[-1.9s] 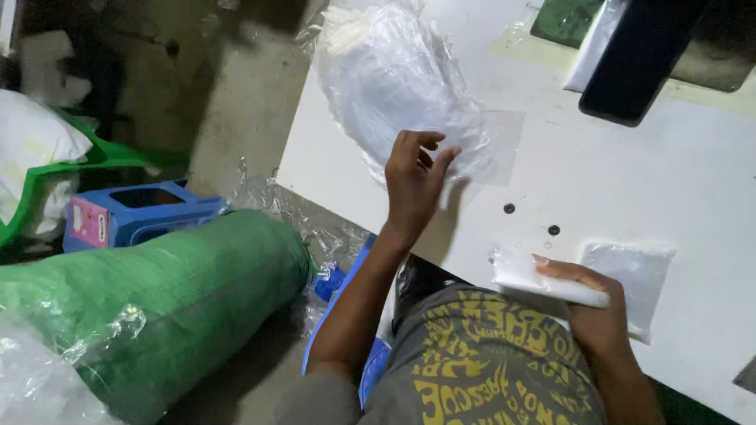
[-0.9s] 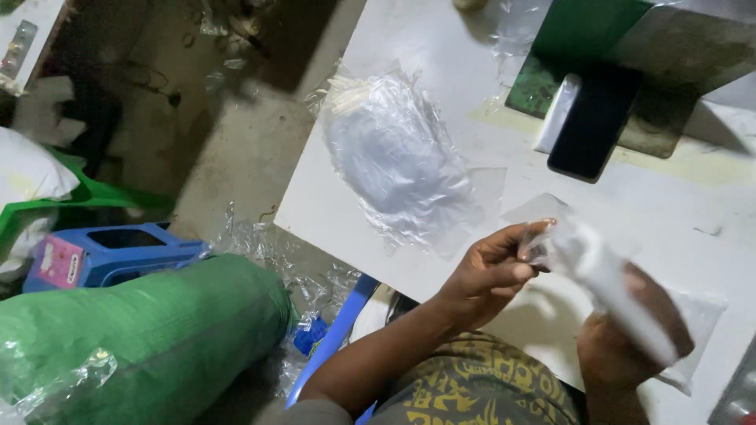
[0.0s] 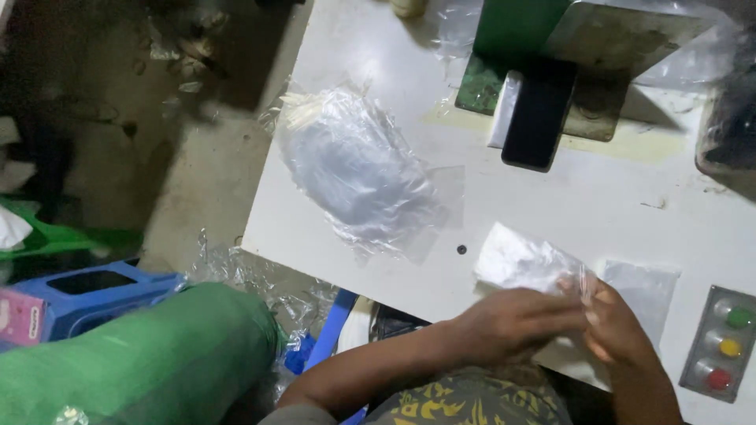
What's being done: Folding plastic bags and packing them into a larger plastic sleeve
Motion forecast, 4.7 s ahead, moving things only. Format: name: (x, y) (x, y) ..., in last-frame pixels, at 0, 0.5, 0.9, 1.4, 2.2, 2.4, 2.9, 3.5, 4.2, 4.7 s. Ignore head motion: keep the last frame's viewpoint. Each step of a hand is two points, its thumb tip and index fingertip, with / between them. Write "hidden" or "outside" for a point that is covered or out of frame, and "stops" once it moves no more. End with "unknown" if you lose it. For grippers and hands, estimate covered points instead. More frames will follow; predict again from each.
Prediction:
stack of clear plastic bags: (526, 262) (528, 260) (537, 257) (519, 288) (544, 266) (571, 229) (546, 267) (560, 266) (660, 304) (622, 312)
clear plastic sleeve: (532, 262) (540, 263) (540, 258) (523, 278) (544, 266) (571, 229) (546, 267) (560, 266) (660, 304) (622, 312)
sealed packet of folded bags: (640, 297) (640, 297) (640, 297) (640, 297) (640, 297) (640, 297) (640, 297) (640, 297) (640, 297) (609, 327)
left hand: (552, 351)/(579, 304) (529, 274)/(526, 230) (525, 265)/(529, 223) (516, 270)/(519, 249) (539, 270)/(541, 264) (535, 232)/(564, 220) (520, 291)/(551, 285) (534, 289)/(564, 283) (690, 327)/(692, 307) outside
right hand: (563, 283)/(552, 279) (588, 259)/(595, 230) (525, 270)/(546, 226) (536, 278)/(543, 249) (551, 273)/(547, 269) (688, 187)/(725, 158) (734, 104)/outside (691, 172)/(680, 178) (638, 323)/(643, 332) (614, 328)/(664, 324)

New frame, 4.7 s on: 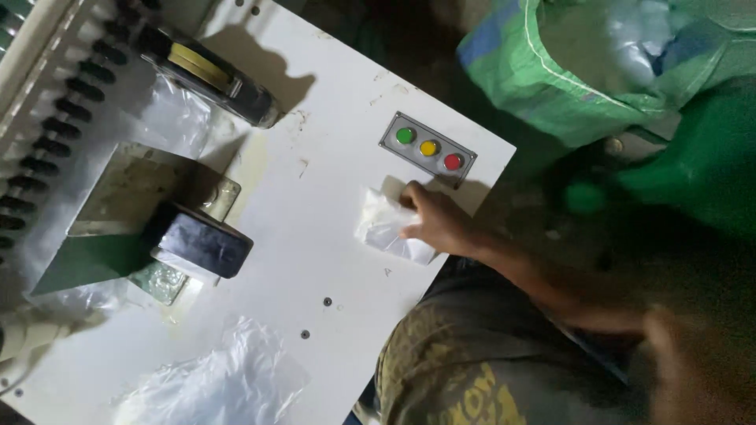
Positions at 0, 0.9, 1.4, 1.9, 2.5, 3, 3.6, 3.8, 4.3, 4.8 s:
stack of clear plastic bags: hidden hidden (44, 282) (44, 282) (61, 301) outside outside outside outside (229, 314)
stack of clear plastic bags: hidden hidden (165, 113) (165, 113) (181, 118) (146, 119) (175, 101) (215, 160) (290, 188) (290, 188)
left hand: (595, 345)/(621, 315) (305, 374)/(292, 322) (86, 351)/(111, 341) (92, 277)/(93, 274) (76, 339)/(101, 297) (27, 348)/(52, 302) (59, 277)/(63, 274) outside (209, 373)/(208, 358) (280, 326)/(269, 320)
right hand: (401, 232)/(406, 193) outside (233, 158)/(225, 147) (141, 104)/(155, 129) (184, 102)/(211, 131) (127, 108)/(156, 133) (178, 109)/(182, 91) (235, 169)/(212, 157) (302, 314)/(234, 247) (295, 283)/(296, 275)

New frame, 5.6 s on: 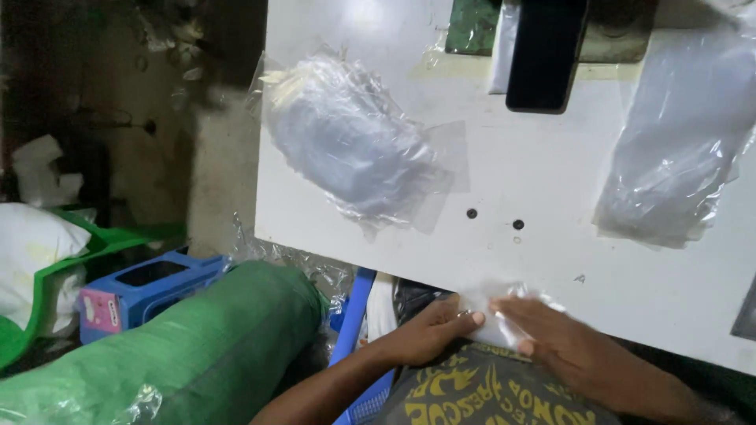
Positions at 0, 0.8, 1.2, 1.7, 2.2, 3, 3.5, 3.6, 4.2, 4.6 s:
stack of clear plastic bags: (502, 316) (525, 241) (589, 219) (494, 266) (543, 269) (535, 204) (523, 215) (524, 209) (511, 242) (512, 271)
clear plastic sleeve: hidden hidden hidden (459, 217) (513, 217) (547, 208) (534, 217) (526, 210) (513, 230) (510, 271)
left hand: (476, 310)/(483, 316) (505, 235)/(509, 206) (449, 159)/(438, 154) (487, 242)/(493, 227) (513, 252)/(521, 224) (567, 275)/(589, 249) (528, 233)/(519, 182) (521, 229)/(518, 181) (506, 236)/(499, 181) (517, 240)/(513, 230)
right hand: (526, 336)/(500, 296) (533, 265)/(543, 240) (595, 236)/(601, 207) (511, 293)/(491, 241) (568, 292)/(563, 262) (587, 219)/(564, 217) (580, 215)/(599, 178) (533, 234)/(543, 195) (536, 227)/(549, 194) (528, 244)/(536, 241)

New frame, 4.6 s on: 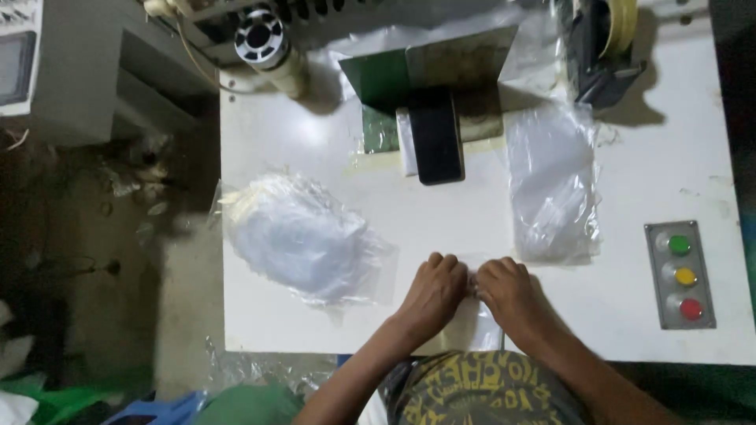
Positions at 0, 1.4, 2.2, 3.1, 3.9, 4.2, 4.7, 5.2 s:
stack of clear plastic bags: (475, 319) (465, 258) (493, 263) (490, 273) stops
clear plastic sleeve: (475, 319) (465, 258) (493, 263) (490, 273) stops
stack of clear plastic bags: (552, 183) (552, 183) (552, 183) (555, 191) (483, 371) (464, 343) (462, 321) (461, 280)
left hand: (467, 288)/(461, 280) (457, 291)/(484, 272) (498, 293)/(515, 279) (495, 186)/(495, 178) (450, 369)/(463, 360) (442, 361)/(442, 385) (437, 313)/(437, 302) (425, 287)/(425, 252)
right hand: (476, 289)/(481, 285) (612, 43)/(599, 65) (516, 299)/(526, 286) (571, 164)/(585, 161) (512, 386)/(490, 380) (495, 361)/(472, 318) (490, 325)/(475, 307) (468, 314)/(473, 257)

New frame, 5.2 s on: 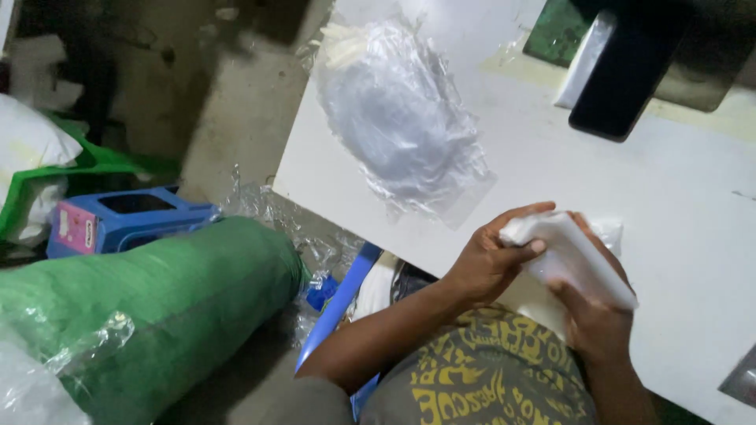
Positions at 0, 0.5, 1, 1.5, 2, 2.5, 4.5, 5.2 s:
stack of clear plastic bags: (569, 260) (609, 283) (618, 232) (610, 253) (578, 229) (587, 233) hidden hidden
clear plastic sleeve: hidden (463, 193) (453, 169) (556, 249) (551, 204) (596, 239) hidden hidden
left hand: (538, 250)/(549, 213) (462, 202)/(453, 195) (439, 170)/(444, 175) (502, 244)/(515, 246) (608, 249)/(606, 246) (618, 316)/(650, 290) unknown
right hand: (556, 296)/(588, 241) (620, 322)/(602, 265) (602, 243)/(606, 221) (613, 262)/(618, 235) (577, 258)/(605, 255) (602, 269)/(588, 260) unknown

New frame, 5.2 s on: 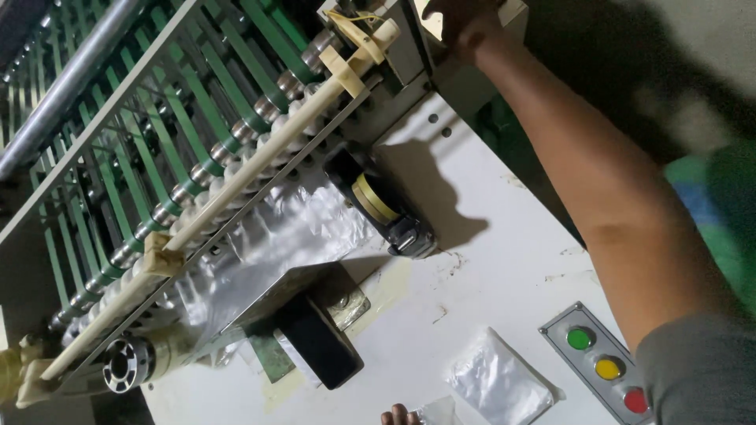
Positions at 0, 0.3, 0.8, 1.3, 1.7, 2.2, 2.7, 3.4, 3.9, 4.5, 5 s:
stack of clear plastic bags: (500, 380) (500, 380) (500, 380) (500, 380) (500, 380) (500, 380) (500, 380) (500, 380) (500, 380) (526, 403) hidden
clear plastic sleeve: (500, 380) (500, 380) (500, 380) (500, 380) (500, 380) (500, 380) (500, 380) (500, 380) (500, 380) (526, 403) hidden
stack of clear plastic bags: hidden hidden outside outside outside outside outside outside outside (505, 383) hidden
clear plastic sleeve: hidden hidden (441, 418) outside outside outside outside outside outside (505, 383) hidden
right hand: (464, 54)/(451, 37) (434, 56)/(433, 30) (544, 120)/(518, 76) outside outside outside (392, 389)/(377, 367) (429, 233)/(441, 245) outside (511, 415)/(543, 386) outside

